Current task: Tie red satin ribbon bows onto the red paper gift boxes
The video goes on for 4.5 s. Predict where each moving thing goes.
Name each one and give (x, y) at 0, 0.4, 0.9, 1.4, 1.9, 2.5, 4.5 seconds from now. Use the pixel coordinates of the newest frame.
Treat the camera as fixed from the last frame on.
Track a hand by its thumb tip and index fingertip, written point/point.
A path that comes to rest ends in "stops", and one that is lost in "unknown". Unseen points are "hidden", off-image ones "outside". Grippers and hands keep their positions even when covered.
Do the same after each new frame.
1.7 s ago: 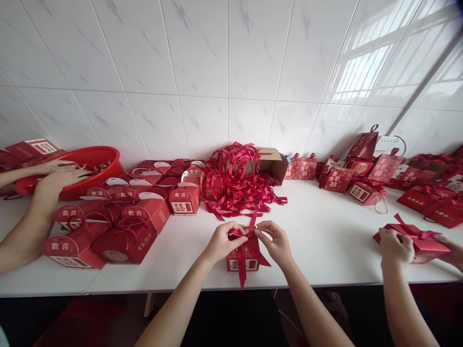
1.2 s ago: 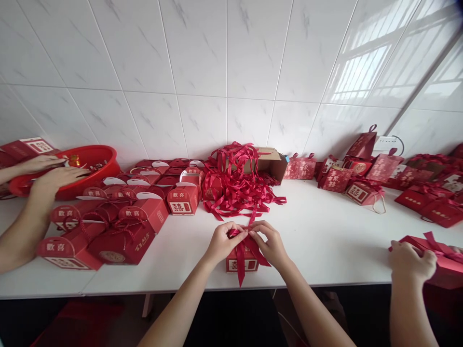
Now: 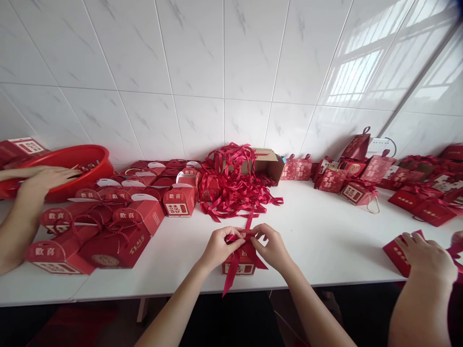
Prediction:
red gift box with double-happiness label: (239, 259) (240, 260) (241, 260) (241, 260) (243, 259) (375, 203) (375, 203)
red satin ribbon: (245, 237) (245, 239) (247, 237) (247, 238) (249, 238) (377, 191) (377, 191)
red gift box with round gold emblem: (117, 246) (117, 246) (117, 246) (117, 246) (117, 246) (117, 246) (140, 254)
left hand: (245, 240)/(243, 241) (246, 240)/(243, 242) (246, 240)/(240, 243) (246, 239)/(240, 245) (245, 239)/(236, 246) (227, 225)/(228, 218) (151, 257)/(135, 251)
right hand: (254, 238)/(251, 236) (255, 236)/(248, 230) (254, 233)/(253, 231) (254, 233)/(257, 243) (258, 232)/(259, 242) (257, 250)/(252, 231) (236, 292)/(234, 265)

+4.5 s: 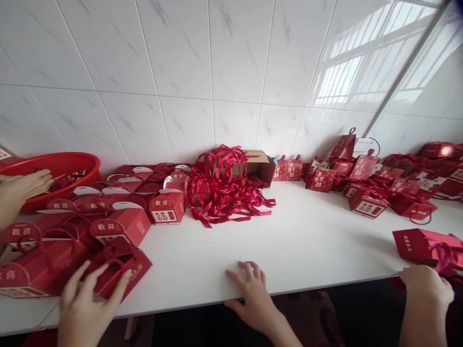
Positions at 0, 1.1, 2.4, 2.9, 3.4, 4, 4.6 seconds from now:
red gift box with round gold emblem: (118, 272) (221, 255) (224, 261) stops
red satin ribbon: hidden hidden (258, 216) (264, 241) (257, 250) (245, 266) (241, 259)
left hand: (132, 275)/(113, 269) (185, 266)/(173, 266) (219, 286)/(211, 258) (218, 285)/(210, 257) (213, 265)/(217, 253) (223, 256)/(230, 248) (222, 257)/(230, 250)
right hand: (228, 306)/(225, 275) (230, 261)/(234, 238) (273, 225)/(266, 215) (282, 256)/(283, 265) unknown

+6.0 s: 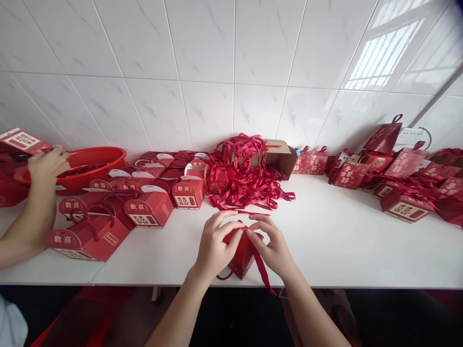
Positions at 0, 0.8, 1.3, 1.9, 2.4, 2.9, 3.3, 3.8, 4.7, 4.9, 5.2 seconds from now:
red gift box with round gold emblem: (239, 251) (243, 260) (248, 254) (245, 254) (247, 255) (252, 263) (242, 255) stops
red satin ribbon: (257, 253) (248, 262) (246, 249) (257, 249) (250, 249) (252, 255) (250, 243) (247, 242) (247, 240) (249, 236) (248, 236)
left hand: (239, 230)/(243, 226) (225, 236)/(224, 230) (219, 235)/(215, 241) (234, 240)/(227, 252) (227, 237)/(213, 254) (231, 247)/(224, 264) (217, 238)/(217, 240) (214, 252)/(215, 235) (209, 204)/(213, 200) (225, 194)/(234, 189) (232, 192)/(245, 196)
right hand: (249, 230)/(248, 234) (233, 231)/(237, 243) (244, 225)/(240, 223) (264, 260)/(266, 258) (272, 238)/(283, 255) (269, 242)/(285, 258) (270, 233)/(273, 242) (274, 242)/(266, 242) (281, 201)/(273, 198) (269, 194)/(263, 204) (264, 192)/(255, 199)

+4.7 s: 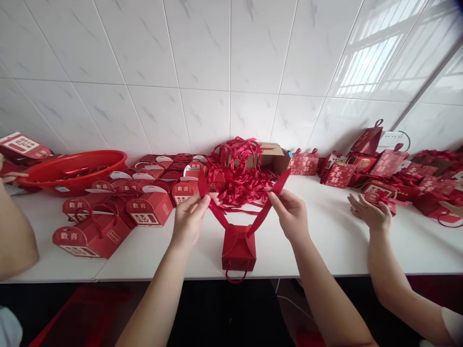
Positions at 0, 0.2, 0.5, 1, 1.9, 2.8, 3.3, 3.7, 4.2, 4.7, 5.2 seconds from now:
red satin ribbon: (242, 229) (243, 224) (243, 223) (244, 207) (241, 236) (244, 244) (243, 243) (247, 244) (248, 235) (243, 238) (240, 236)
left hand: (208, 198)/(212, 196) (222, 188)/(230, 185) (228, 186)/(239, 191) (247, 207)/(245, 216) (181, 238)/(180, 232) (235, 241)/(228, 241) (228, 235)/(217, 249) (227, 233)/(220, 225) (240, 231)/(231, 215) (229, 238)/(225, 233) (236, 235)/(231, 250)
right hand: (271, 195)/(264, 193) (260, 188)/(256, 198) (256, 186)/(249, 193) (252, 202)/(242, 203) (301, 243)/(295, 241) (253, 241)/(263, 254) (262, 239)/(269, 253) (267, 238)/(272, 255) (258, 240)/(253, 236) (248, 237)/(243, 242) (242, 241)/(239, 242)

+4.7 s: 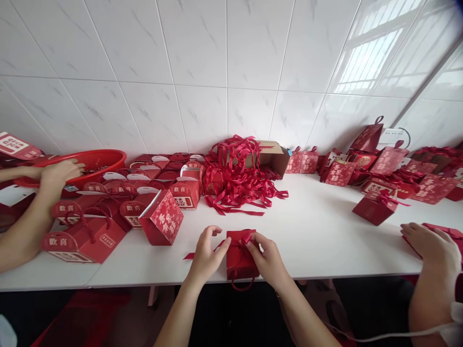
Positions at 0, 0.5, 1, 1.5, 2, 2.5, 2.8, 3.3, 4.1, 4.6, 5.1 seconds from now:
red satin ribbon: (242, 241) (239, 240) (243, 235) (240, 237) (239, 240) (242, 243) (243, 244) (240, 245) (233, 249) (236, 250) (242, 244)
left hand: (228, 241)/(223, 235) (235, 239)/(230, 255) (241, 238)/(241, 236) (234, 245)/(236, 246) (237, 239)/(235, 236) (237, 241)/(240, 242) (234, 242)/(239, 243) (232, 241)/(236, 245) (227, 233)/(232, 237) (235, 236)/(230, 241) (244, 235)/(239, 241)
right hand: (248, 241)/(243, 245) (241, 245)/(238, 246) (242, 242)/(240, 251) (244, 245)/(240, 240) (243, 246)/(240, 254) (256, 240)/(249, 237) (253, 241)/(250, 229) (244, 228)/(242, 225) (243, 253)/(228, 252) (247, 251)/(229, 253) (255, 240)/(253, 242)

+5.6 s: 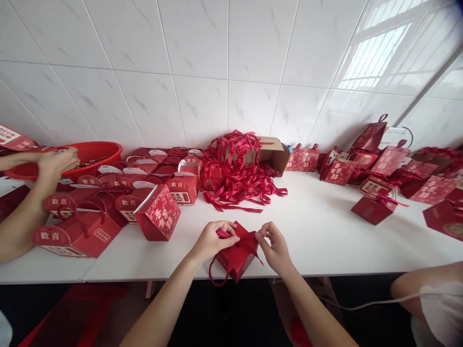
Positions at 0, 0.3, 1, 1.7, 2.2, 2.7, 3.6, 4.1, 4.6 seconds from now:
red gift box with round gold emblem: (236, 252) (234, 253) (235, 251) (284, 217) (352, 184) stops
red satin ribbon: (243, 239) (242, 239) (243, 237) (289, 211) (354, 173) stops
red floral-print gift box: (158, 214) (158, 214) (158, 214) (158, 214) (158, 214) (165, 210) (328, 182) stops
red gift box with rope handles: (77, 234) (77, 234) (77, 234) (77, 234) (77, 234) (77, 234) (77, 234) (112, 235) (144, 235)
left hand: (239, 238)/(235, 239) (239, 235)/(238, 235) (239, 236)/(230, 238) (191, 246)/(190, 245) unknown
right hand: (258, 231)/(262, 237) (258, 230)/(261, 236) (267, 231)/(266, 235) (287, 236)/(308, 219) (306, 235)/(309, 227) (306, 236)/(309, 228) (306, 235)/(320, 232) (306, 236)/(318, 232) (305, 238)/(316, 234)

